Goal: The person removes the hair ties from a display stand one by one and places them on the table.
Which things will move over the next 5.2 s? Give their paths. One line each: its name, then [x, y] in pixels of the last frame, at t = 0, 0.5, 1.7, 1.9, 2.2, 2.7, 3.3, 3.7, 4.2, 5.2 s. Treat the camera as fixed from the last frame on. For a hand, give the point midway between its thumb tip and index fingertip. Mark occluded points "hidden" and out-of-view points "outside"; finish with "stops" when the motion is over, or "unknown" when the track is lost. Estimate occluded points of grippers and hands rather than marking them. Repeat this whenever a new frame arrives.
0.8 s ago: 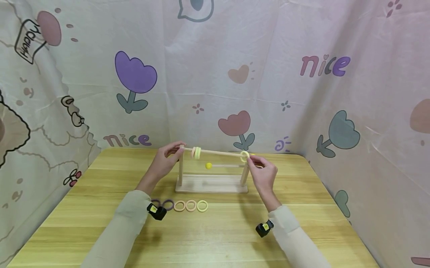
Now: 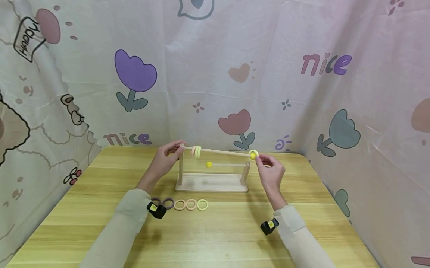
yellow hair tie: [253, 155] [259, 155] [247, 174] [240, 179] [233, 185] [224, 191] [221, 193] [219, 195] [216, 199] [215, 203]
right hand: [255, 157] [259, 157] [249, 174] [242, 180] [233, 185] [223, 190] [220, 192] [218, 194] [216, 197] [213, 202]

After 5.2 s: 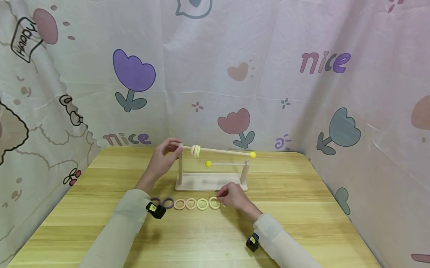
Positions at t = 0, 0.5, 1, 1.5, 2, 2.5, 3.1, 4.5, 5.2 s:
yellow hair tie: [199, 151] [199, 151] [199, 151] [199, 151] [199, 151] [199, 151] [199, 150] [209, 153] [223, 153]
right hand: [213, 202] [212, 202] [213, 195] [211, 186] [208, 170] [202, 160] [194, 156] [204, 157] [219, 155]

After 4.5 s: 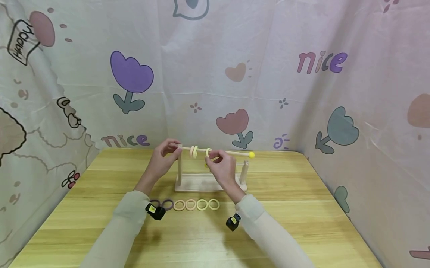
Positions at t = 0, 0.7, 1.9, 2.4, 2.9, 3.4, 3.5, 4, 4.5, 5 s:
yellow hair tie: [208, 153] [222, 153] [242, 155] [248, 155] [252, 155] [255, 154] [257, 155] [251, 167] [240, 183] [234, 188]
right hand: [203, 157] [218, 156] [239, 158] [246, 157] [252, 157] [255, 157] [256, 157] [252, 167] [238, 186] [232, 193]

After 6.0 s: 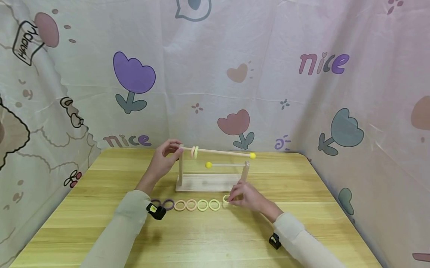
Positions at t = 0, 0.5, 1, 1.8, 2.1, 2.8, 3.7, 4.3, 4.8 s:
yellow hair tie: [196, 153] [196, 153] [196, 153] [196, 153] [196, 153] [196, 153] [195, 152] [197, 152] [206, 152]
right hand: [225, 205] [223, 210] [222, 212] [218, 195] [212, 179] [198, 162] [190, 157] [192, 157] [201, 157]

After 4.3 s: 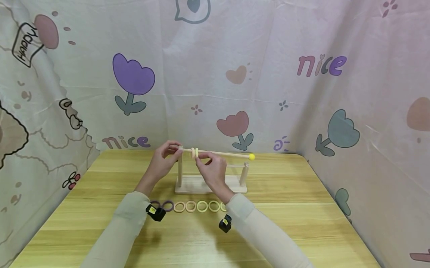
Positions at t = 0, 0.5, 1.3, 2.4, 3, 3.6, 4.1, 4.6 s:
yellow hair tie: [197, 153] [205, 154] [215, 155] [227, 155] [237, 155] [244, 157] [249, 157] [252, 157]
right hand: [192, 158] [201, 158] [211, 159] [224, 159] [233, 160] [241, 160] [246, 161] [251, 160]

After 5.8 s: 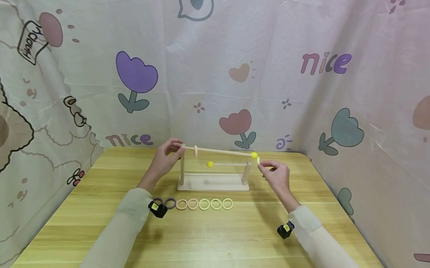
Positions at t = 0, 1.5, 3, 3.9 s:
yellow hair tie: [259, 161] [242, 191] [238, 202] [238, 203]
right hand: [256, 166] [240, 197] [236, 208] [236, 209]

